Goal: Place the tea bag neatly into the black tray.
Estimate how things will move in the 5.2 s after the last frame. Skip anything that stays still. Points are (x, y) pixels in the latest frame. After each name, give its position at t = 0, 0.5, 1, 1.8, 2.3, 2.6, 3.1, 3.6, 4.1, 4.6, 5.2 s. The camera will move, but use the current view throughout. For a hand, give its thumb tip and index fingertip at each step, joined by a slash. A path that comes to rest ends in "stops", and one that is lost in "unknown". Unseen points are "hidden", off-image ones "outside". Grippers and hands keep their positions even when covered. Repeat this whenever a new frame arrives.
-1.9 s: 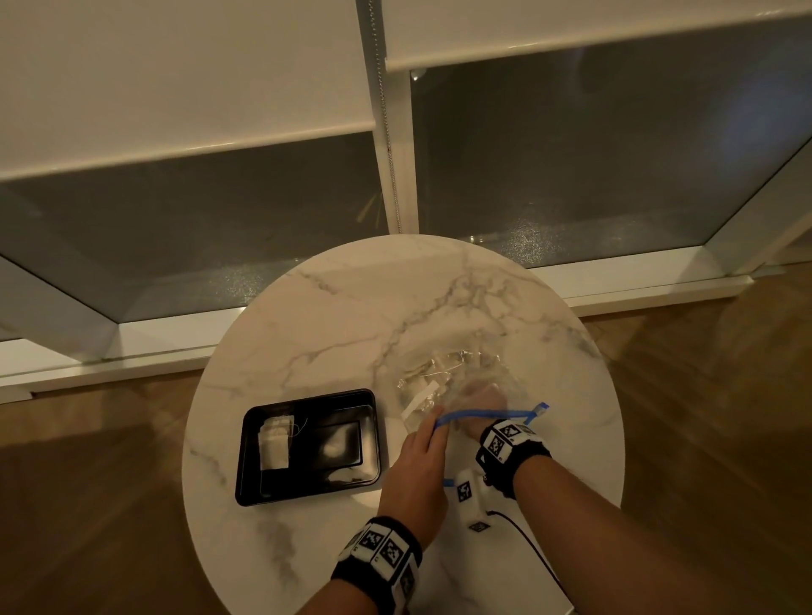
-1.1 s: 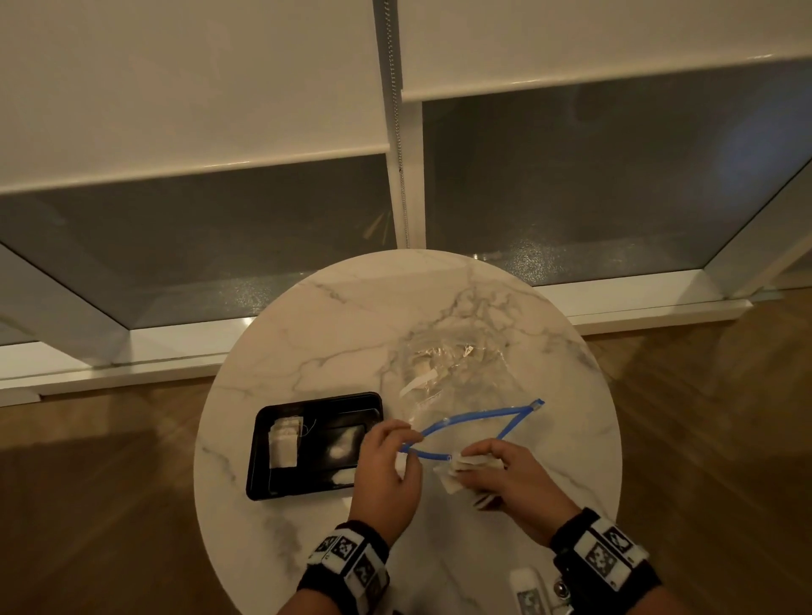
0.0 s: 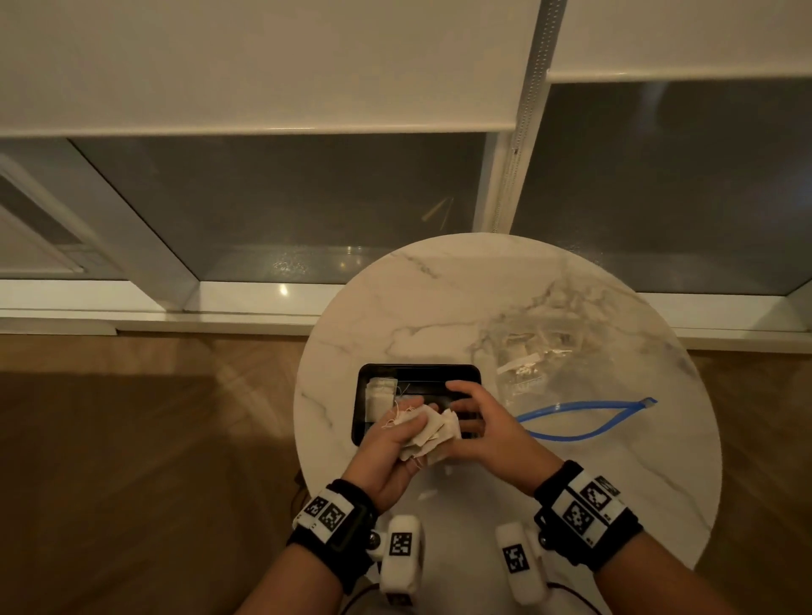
bunch of white tea bags: (426, 431) (374, 426) (351, 420) (334, 427) (326, 431) (331, 428) (332, 427) (340, 421) (338, 420) (335, 426) (333, 428)
white tea bag: hidden (388, 402) (373, 410) (367, 408) stops
left hand: (428, 418)/(426, 404) (379, 417)/(380, 402) (352, 422)/(350, 397) (338, 429)/(329, 415) (332, 429)/(324, 415) (336, 429)/(327, 415) (335, 428)/(328, 412) (343, 424)/(336, 410) (342, 424)/(336, 407) (339, 427)/(333, 411) (336, 430)/(330, 413)
right hand: (435, 451)/(444, 389) (399, 409)/(400, 392) (387, 409)/(384, 403) (384, 409)/(375, 406) (392, 404)/(392, 394) (383, 422)/(392, 421) (385, 415)/(388, 415) (377, 430)/(396, 408) (384, 427)/(398, 407) (378, 413)/(393, 410) (383, 406)/(390, 405)

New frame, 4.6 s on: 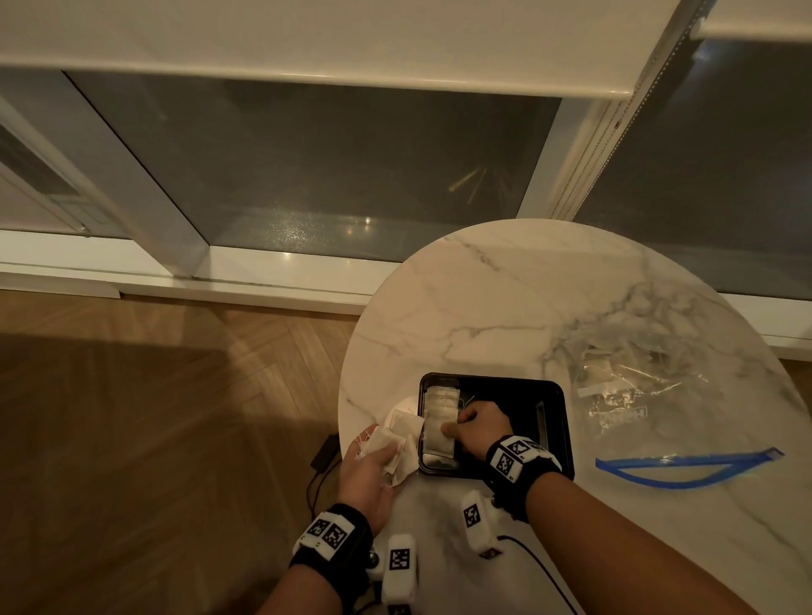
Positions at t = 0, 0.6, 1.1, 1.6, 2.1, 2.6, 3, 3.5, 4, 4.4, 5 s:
bunch of white tea bags: (393, 445) (391, 447) (390, 451) (387, 457) (386, 459) (385, 462) (386, 458) (396, 446) (396, 452) (391, 459) (393, 462)
white tea bag: hidden hidden hidden hidden hidden hidden hidden hidden (464, 421) (439, 446) (436, 451)
left hand: (399, 448)/(388, 426) (397, 452)/(386, 429) (396, 455)/(384, 431) (393, 458)/(381, 437) (392, 462)/(381, 440) (393, 464)/(381, 441) (393, 464)/(383, 442) (400, 450)/(391, 424) (403, 449)/(391, 420) (396, 460)/(387, 432) (396, 463)/(395, 446)
right hand: (439, 430)/(456, 428) (446, 423)/(456, 424) (450, 414)/(450, 419) (443, 444)/(454, 421) (444, 433)/(457, 420) (445, 427)/(455, 416) (436, 420)/(450, 418) (448, 397)/(450, 409) (472, 419)/(472, 416) (440, 446)/(442, 440) (442, 445)/(452, 444)

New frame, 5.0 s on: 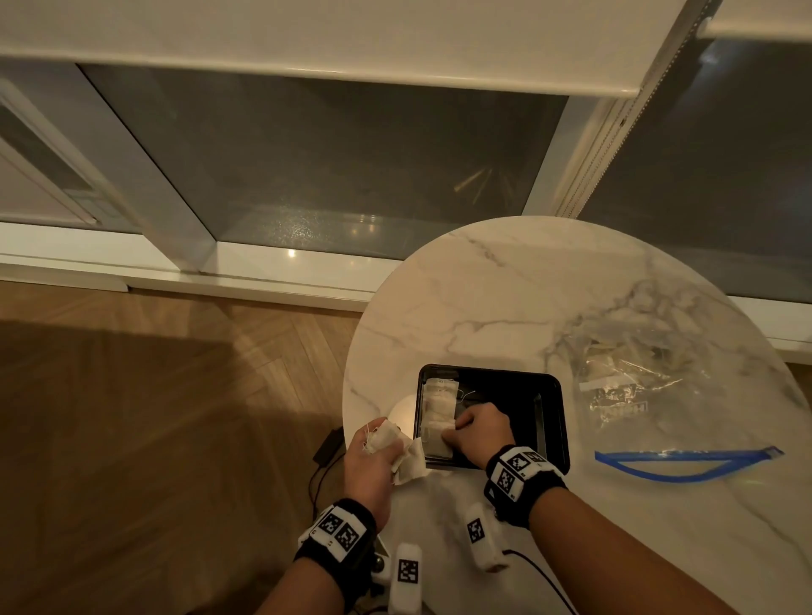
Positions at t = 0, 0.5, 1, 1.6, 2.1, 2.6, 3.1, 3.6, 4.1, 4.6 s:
right hand: (444, 435)/(454, 434) (447, 416)/(448, 427) (452, 415)/(447, 419) (453, 408)/(452, 400) (454, 405)/(457, 399) (446, 400)/(450, 399) (455, 393)/(455, 393) (452, 428)/(461, 417) (448, 432)/(454, 416) (450, 419)/(458, 430)

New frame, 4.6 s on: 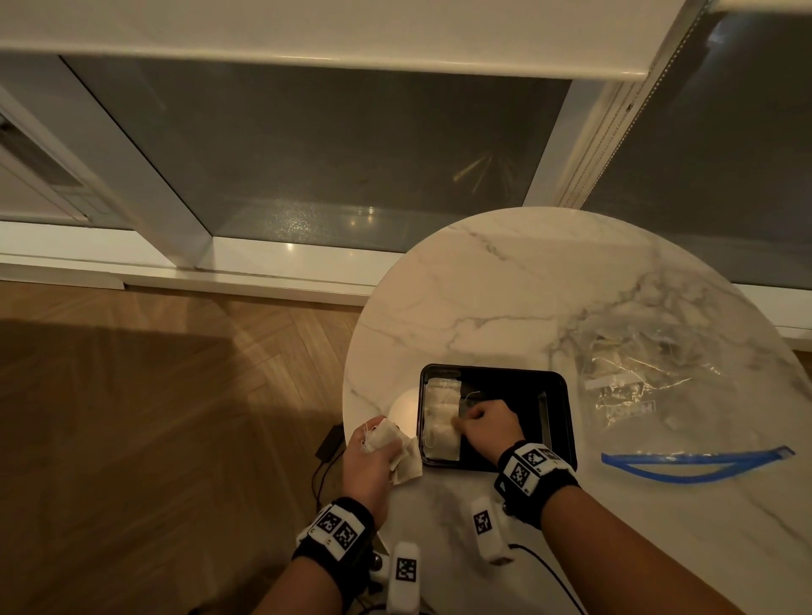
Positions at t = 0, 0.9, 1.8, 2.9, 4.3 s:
bunch of white tea bags: (392, 448) (393, 448) (393, 449) (399, 430) (393, 417)
left hand: (398, 452)/(399, 433) (400, 451)/(395, 430) (397, 455)/(400, 441) (407, 430)/(395, 402) (408, 421)/(396, 399)
right hand: (453, 419)/(461, 430) (456, 426)/(461, 415) (458, 424)/(461, 413) (431, 415)/(434, 418) (499, 400)/(496, 390)

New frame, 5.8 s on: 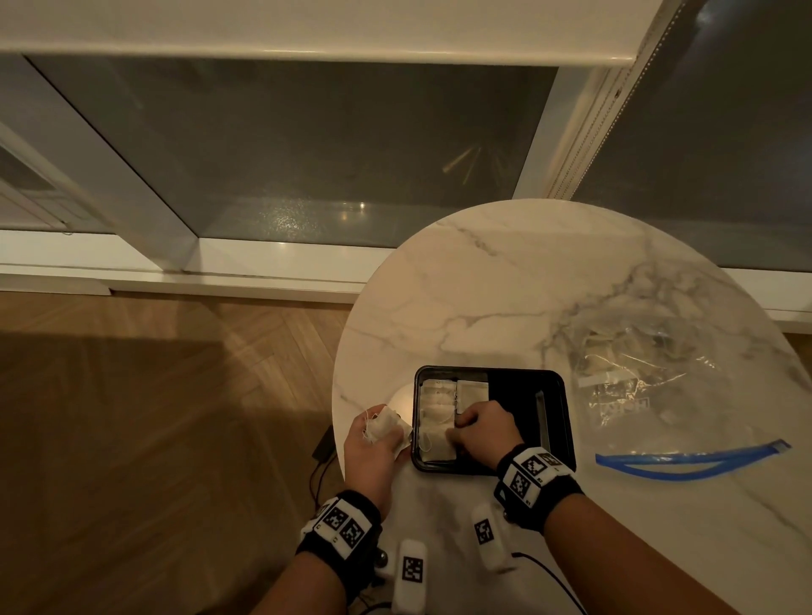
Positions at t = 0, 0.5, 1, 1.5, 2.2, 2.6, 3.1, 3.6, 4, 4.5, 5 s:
right hand: (448, 434)/(455, 430) (451, 444)/(457, 439) (448, 455)/(451, 447) (445, 430)/(437, 421) (441, 421)/(440, 426) (443, 414)/(444, 415) (442, 429)/(442, 420) (440, 421)/(443, 424) (438, 419)/(439, 424) (456, 419)/(450, 421) (459, 407)/(454, 404)

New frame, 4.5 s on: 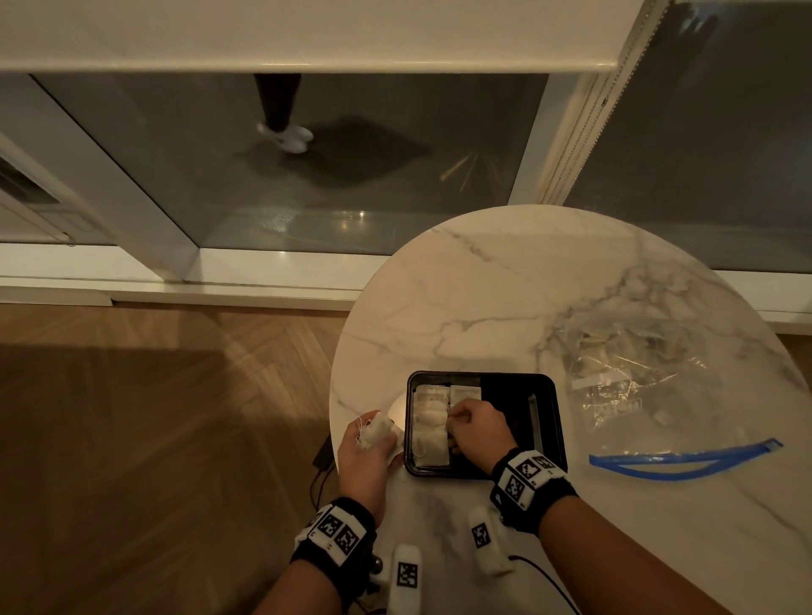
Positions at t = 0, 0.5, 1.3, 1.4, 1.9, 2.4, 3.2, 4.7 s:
bunch of white tea bags: (378, 431) (376, 424) (393, 429) (394, 430) (394, 432) (394, 432) (399, 429) (389, 427)
white tea bag: hidden hidden hidden hidden hidden hidden (405, 425) (466, 416)
left hand: (395, 434)/(385, 413) (395, 427)/(382, 404) (399, 416)/(397, 405) (398, 419)/(396, 408) (399, 422)/(397, 409) (399, 422)/(396, 408) (399, 427)/(406, 401) (395, 421)/(392, 406)
right hand: (452, 423)/(445, 425) (454, 410)/(449, 407) (484, 416)/(487, 413) (494, 415)/(496, 405) (481, 420)/(485, 414) (476, 425)/(481, 421) (467, 401)/(470, 398) (475, 423)/(481, 423)

